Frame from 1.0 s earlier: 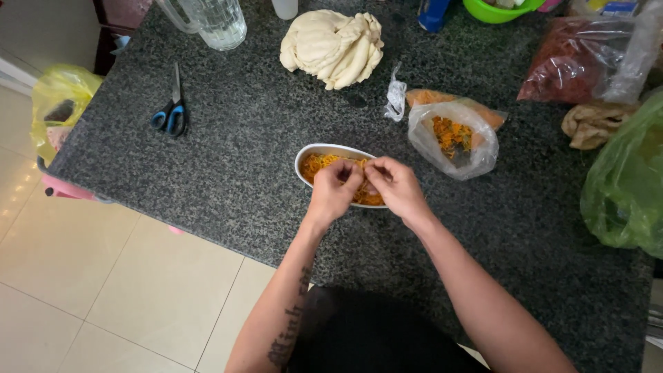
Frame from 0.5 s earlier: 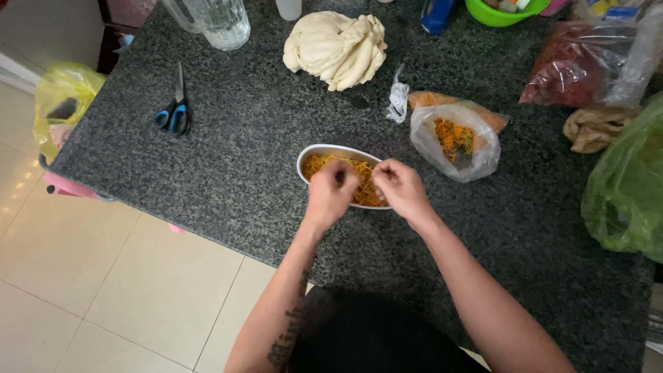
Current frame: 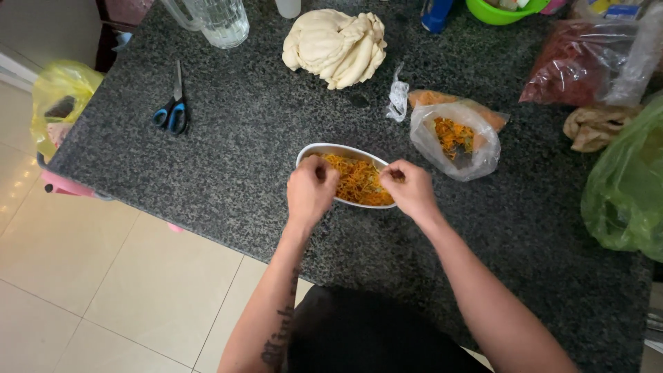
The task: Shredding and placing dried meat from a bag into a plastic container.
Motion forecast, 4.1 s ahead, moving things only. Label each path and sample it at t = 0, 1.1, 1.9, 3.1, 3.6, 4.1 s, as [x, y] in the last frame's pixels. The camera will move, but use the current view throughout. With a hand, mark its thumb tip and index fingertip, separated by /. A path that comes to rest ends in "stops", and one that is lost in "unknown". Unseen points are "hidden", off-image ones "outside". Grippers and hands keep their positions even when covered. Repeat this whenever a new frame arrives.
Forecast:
left hand: [333, 170]/[328, 172] [340, 163]/[340, 161] [355, 167]/[350, 168] [356, 178]/[356, 174] [359, 180]/[356, 178] [340, 169]/[345, 173]
right hand: [379, 179]/[380, 175] [368, 168]/[365, 161] [366, 169]/[361, 167] [366, 179]/[364, 176] [362, 177]/[363, 175] [375, 166]/[371, 168]

